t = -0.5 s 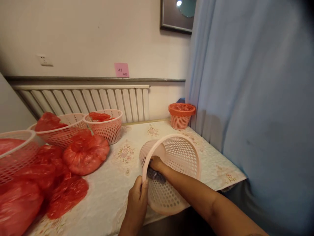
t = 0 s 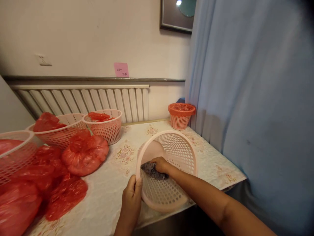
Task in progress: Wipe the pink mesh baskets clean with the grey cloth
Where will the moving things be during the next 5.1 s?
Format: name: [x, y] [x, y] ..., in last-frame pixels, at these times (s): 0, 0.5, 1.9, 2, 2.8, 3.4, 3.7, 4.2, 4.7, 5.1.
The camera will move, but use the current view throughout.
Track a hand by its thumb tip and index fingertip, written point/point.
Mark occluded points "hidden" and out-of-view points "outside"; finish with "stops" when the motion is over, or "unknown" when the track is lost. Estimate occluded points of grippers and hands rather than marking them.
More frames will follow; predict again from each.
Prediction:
pale pink mesh basket: [166, 170] [151, 153] [157, 165] [171, 170] [169, 169] [167, 166] [162, 167] [159, 169] [153, 166] [155, 167]
grey cloth: [154, 170] [195, 158] [185, 163] [179, 156] [170, 155] [183, 155] [156, 172] [178, 153] [176, 160] [156, 171]
left hand: [142, 177]/[141, 187] [128, 158]/[123, 155] [150, 165]/[151, 175] [151, 168]/[153, 177] [157, 183]/[160, 182] [159, 184]/[162, 181] [152, 187]/[153, 182] [153, 179]/[155, 178] [153, 186]/[156, 183] [145, 184]/[150, 180]
right hand: [154, 164]/[151, 163] [205, 158]/[207, 150] [188, 159]/[189, 151] [178, 163]/[177, 153] [174, 167]/[167, 155] [182, 164]/[179, 153] [156, 189]/[152, 177] [180, 164]/[176, 153] [175, 173]/[174, 162] [158, 187]/[153, 177]

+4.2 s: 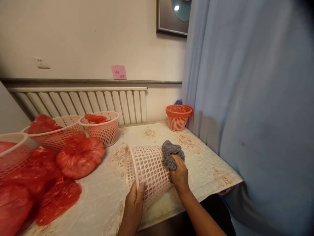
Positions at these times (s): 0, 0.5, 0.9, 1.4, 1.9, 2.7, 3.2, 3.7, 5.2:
pale pink mesh basket: [152, 172] [146, 169] [147, 170] [145, 172] [144, 181] [142, 180] [139, 181] [143, 177] [138, 178]
grey cloth: [172, 155] [170, 163] [148, 174] [176, 162] [142, 186] [157, 165] [163, 165] [141, 176] [163, 163]
left hand: [144, 182]/[147, 181] [144, 189]/[148, 186] [135, 187]/[142, 184] [136, 185]/[144, 183] [125, 178]/[139, 173] [130, 208]/[138, 197] [127, 201]/[137, 191] [124, 194]/[134, 181] [133, 204]/[140, 193]
right hand: [173, 167]/[170, 155] [169, 176]/[168, 165] [149, 190]/[144, 180] [176, 169]/[179, 160] [145, 206]/[137, 193] [160, 178]/[155, 166] [163, 178]/[161, 166] [147, 194]/[136, 184] [166, 176]/[163, 165]

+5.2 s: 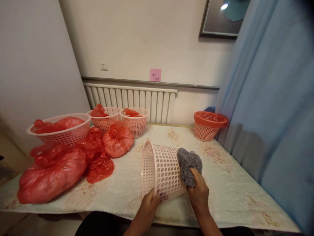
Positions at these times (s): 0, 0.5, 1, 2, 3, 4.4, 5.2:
pale pink mesh basket: [166, 171] [169, 170] [170, 174] [172, 170] [172, 170] [173, 170] [170, 168]
grey cloth: [189, 166] [175, 171] [190, 168] [166, 180] [168, 180] [166, 182] [199, 171]
left hand: [161, 191]/[165, 185] [157, 183]/[163, 180] [156, 175]/[163, 176] [154, 184]/[159, 180] [154, 176]/[161, 179] [152, 172]/[161, 177] [156, 184]/[162, 184]
right hand: [191, 180]/[190, 168] [178, 190]/[174, 177] [193, 184]/[189, 172] [166, 200]/[159, 189] [171, 199]/[165, 188] [164, 201]/[158, 191] [201, 184]/[199, 172]

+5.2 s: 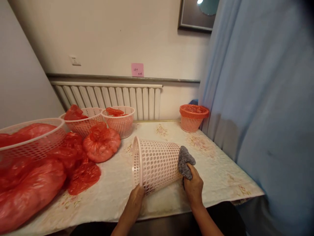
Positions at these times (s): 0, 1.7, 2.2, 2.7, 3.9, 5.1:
grey cloth: [185, 163] [155, 175] [185, 162] [153, 182] stops
right hand: [188, 175]/[186, 164] [157, 189]/[151, 187] [188, 172]/[186, 162] [153, 202]/[148, 192] [151, 201]/[146, 196] [153, 201]/[148, 196]

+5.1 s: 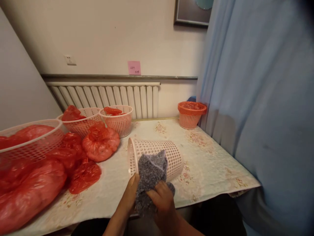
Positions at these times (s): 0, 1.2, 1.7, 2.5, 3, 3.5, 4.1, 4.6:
pale pink mesh basket: [155, 163] [154, 163] [153, 164] [154, 161] [141, 149] [159, 151] [157, 149] [156, 149]
grey cloth: [152, 179] [150, 183] [179, 161] [152, 184] [186, 175] [194, 158] [172, 157] [167, 159]
left hand: [139, 172]/[149, 173] [137, 173]/[147, 177] [139, 181]/[146, 179] [140, 169]/[143, 172] [139, 158]/[137, 162] [155, 165]/[158, 168] [153, 161]/[151, 168] [151, 164]/[150, 169]
right hand: [152, 196]/[147, 191] [148, 201]/[143, 197] [181, 172]/[178, 163] [150, 200]/[147, 200] [190, 175]/[188, 167] [194, 163]/[198, 155] [175, 164]/[168, 158] [170, 165]/[161, 158]

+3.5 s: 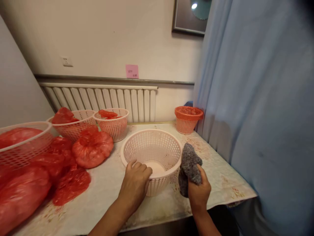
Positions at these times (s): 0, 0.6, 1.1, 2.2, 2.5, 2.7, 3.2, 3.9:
grey cloth: [189, 168] [166, 167] [160, 169] [157, 166] [171, 154] [165, 161] [170, 156] [162, 163]
left hand: [147, 176]/[150, 179] [145, 171]/[143, 179] [143, 174]/[142, 180] [144, 170]/[142, 173] [145, 170]/[139, 170] [146, 172]/[143, 173] [147, 169]/[141, 168] [146, 165]/[146, 170]
right hand: [189, 173]/[193, 164] [169, 174]/[161, 168] [163, 176]/[154, 168] [160, 174]/[152, 165] [178, 160]/[171, 153] [168, 168]/[160, 159] [176, 161]/[168, 154] [169, 169]/[159, 160]

